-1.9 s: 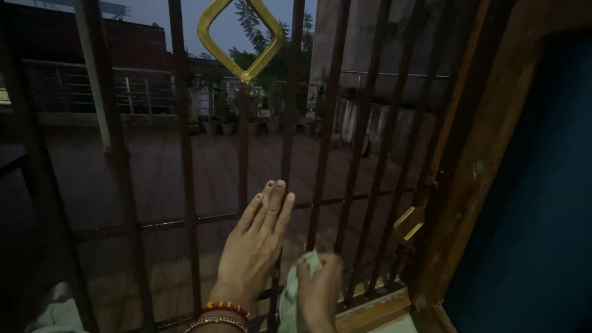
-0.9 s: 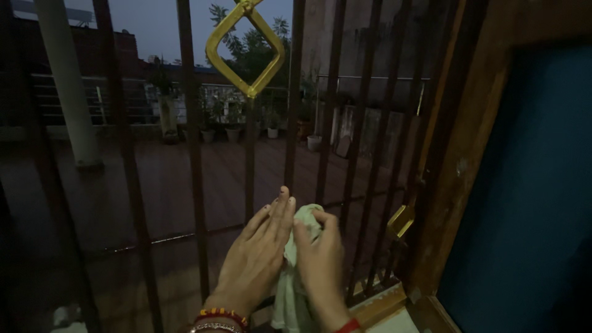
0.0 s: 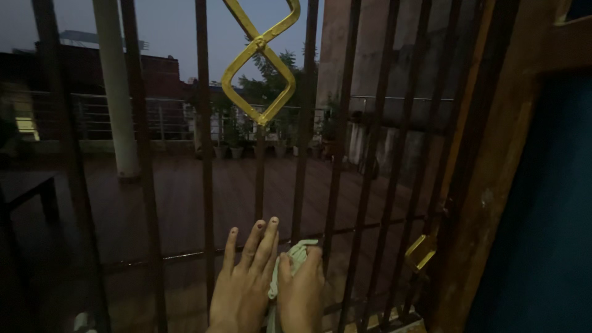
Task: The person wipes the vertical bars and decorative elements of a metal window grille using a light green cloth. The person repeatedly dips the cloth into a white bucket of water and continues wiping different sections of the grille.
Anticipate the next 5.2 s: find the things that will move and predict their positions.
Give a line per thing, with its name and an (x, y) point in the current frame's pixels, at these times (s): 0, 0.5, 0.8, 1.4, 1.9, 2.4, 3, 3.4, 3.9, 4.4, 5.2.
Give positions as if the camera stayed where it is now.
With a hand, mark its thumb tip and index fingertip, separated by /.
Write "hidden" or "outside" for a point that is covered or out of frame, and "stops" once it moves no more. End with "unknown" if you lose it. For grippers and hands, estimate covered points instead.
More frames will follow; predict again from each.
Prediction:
light green cloth: (282, 276) (276, 283) (276, 314) (274, 298) (280, 278) (290, 262) (291, 261) (290, 264) (287, 281) (286, 267) (242, 316)
left hand: (261, 275)/(278, 234) (248, 292)/(275, 239) (232, 282)/(267, 224) (232, 285)/(265, 225) (230, 284)/(270, 230) (263, 275)/(279, 231) (255, 273)/(270, 229) (253, 272)/(269, 229) (239, 278)/(265, 227) (239, 287)/(252, 235) (212, 271)/(218, 232)
right hand: (286, 253)/(306, 251) (283, 245)/(301, 242) (274, 278)/(293, 269) (278, 265)/(293, 262) (279, 284)/(286, 246) (270, 273)/(286, 234) (273, 260)/(292, 225) (273, 262)/(288, 225) (281, 266)/(285, 228) (280, 263)/(285, 224) (233, 259)/(242, 228)

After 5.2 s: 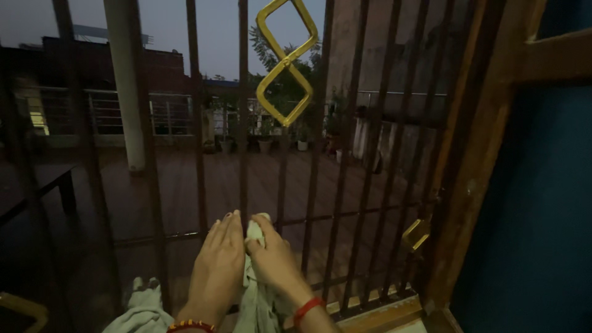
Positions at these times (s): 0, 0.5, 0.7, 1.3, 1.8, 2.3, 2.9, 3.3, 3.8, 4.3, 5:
light green cloth: (256, 287) (270, 294) (270, 285) (290, 283) (257, 270) (265, 271) (240, 292) (258, 297) (264, 300) (211, 295) (249, 300)
left hand: (230, 248)/(234, 215) (235, 250)/(236, 211) (235, 244)/(237, 211) (212, 256)/(228, 219) (225, 257)/(233, 221) (182, 267)/(200, 223) (193, 270)/(212, 226) (188, 278)/(210, 228) (176, 273)/(202, 234) (173, 260)/(181, 220) (168, 259)/(179, 225)
right hand: (248, 238)/(254, 212) (254, 241)/(256, 221) (255, 236)/(252, 220) (266, 243)/(263, 210) (258, 217)/(246, 224) (243, 246)/(261, 219) (223, 240)/(218, 225) (227, 242)/(225, 220) (231, 248)/(231, 223) (193, 245)/(192, 224) (220, 252)/(211, 224)

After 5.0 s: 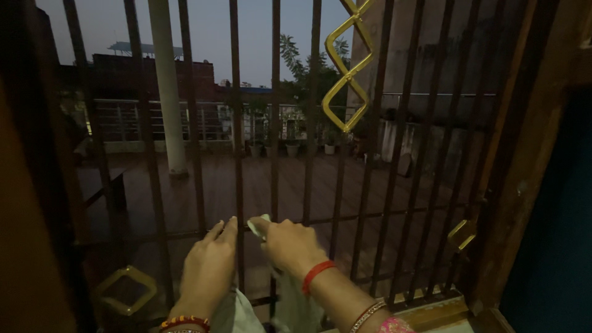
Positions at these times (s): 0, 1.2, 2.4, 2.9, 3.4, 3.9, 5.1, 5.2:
light green cloth: (292, 294) (256, 300) (234, 299) (219, 328) outside outside outside outside
left hand: (220, 251)/(229, 220) (198, 262)/(189, 229) (162, 266)/(161, 248) (162, 309)/(146, 274) outside outside (345, 332)/(344, 329) (355, 331)/(353, 329)
right hand: (265, 247)/(256, 221) (229, 248)/(218, 235) (195, 242)/(182, 220) (187, 262)/(178, 249) outside/(174, 331) outside (429, 308)/(428, 303) (429, 322)/(416, 306)

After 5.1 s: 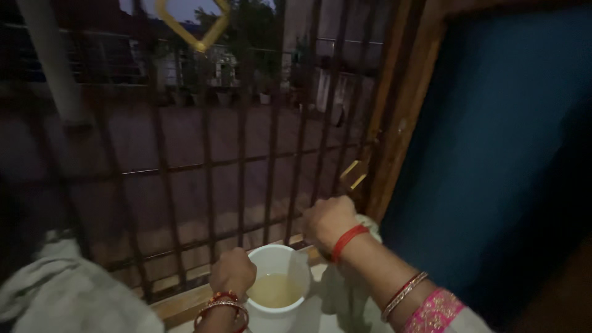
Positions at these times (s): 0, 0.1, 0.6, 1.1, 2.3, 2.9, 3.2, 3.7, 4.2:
light green cloth: (350, 282) (342, 288) (323, 288) (323, 291) (283, 271) (150, 222) (133, 221) (88, 230) (132, 224)
small white bucket: (275, 283) (283, 282) (287, 283) (286, 284) hidden (300, 242) stops
left hand: (244, 264)/(245, 262) (254, 261)/(254, 261) (260, 263)/(259, 262) (261, 266)/(257, 263) (243, 214)/(237, 207) (62, 165)/outside (52, 181)/(17, 150) (46, 193)/(33, 190) (35, 200)/(27, 183)
right hand: (314, 232)/(315, 228) (313, 244)/(305, 232) (307, 259)/(303, 241) (306, 264)/(302, 251) (260, 249)/(259, 234) (133, 162)/(152, 157) (114, 173)/(123, 166) (60, 171)/(93, 153) (103, 179)/(104, 172)

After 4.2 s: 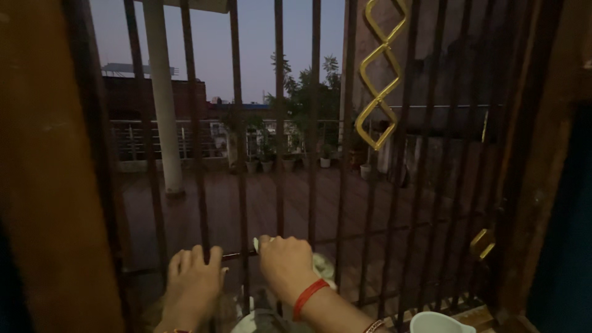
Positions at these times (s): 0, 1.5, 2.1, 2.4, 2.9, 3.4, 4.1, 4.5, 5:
light green cloth: (291, 294) (280, 284) (275, 281) (235, 300) (201, 305) (189, 289) (239, 296) (193, 312) (179, 286)
left hand: (224, 268)/(216, 254) (212, 273)/(199, 246) (205, 275)/(191, 246) (197, 281)/(188, 244) (162, 284)/(139, 259) (172, 280)/(155, 277) (175, 287)/(166, 282) (174, 316)/(158, 293) (169, 329)/(165, 318)
right hand: (271, 252)/(268, 245) (227, 282)/(239, 254) (239, 287)/(236, 249) (231, 282)/(229, 252) (193, 263)/(187, 258) (192, 299)/(198, 258) (176, 282)/(193, 266) (178, 292)/(169, 265) (142, 284)/(115, 269)

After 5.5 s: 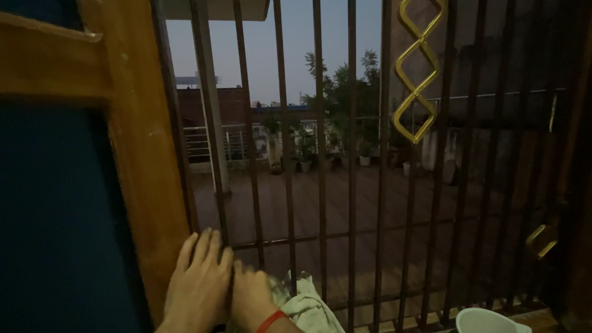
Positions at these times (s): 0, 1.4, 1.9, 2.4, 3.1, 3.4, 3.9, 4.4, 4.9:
light green cloth: (264, 298) (240, 302) (242, 293) (258, 279) (298, 262) (324, 246) (343, 263) (350, 257) (357, 250)
left hand: (222, 262)/(223, 244) (220, 297)/(217, 273) (227, 300)/(224, 270) (239, 288)/(237, 272) (277, 257)/(275, 236) (299, 259)/(302, 220) (308, 251)/(300, 217) (324, 233)/(326, 237) (341, 211)/(354, 214)
right hand: (231, 295)/(239, 273) (234, 291)/(230, 267) (235, 306)/(235, 266) (252, 271)/(260, 230) (303, 260)/(299, 231) (339, 247)/(313, 215) (348, 244)/(341, 227) (369, 229)/(369, 219) (360, 236)/(357, 241)

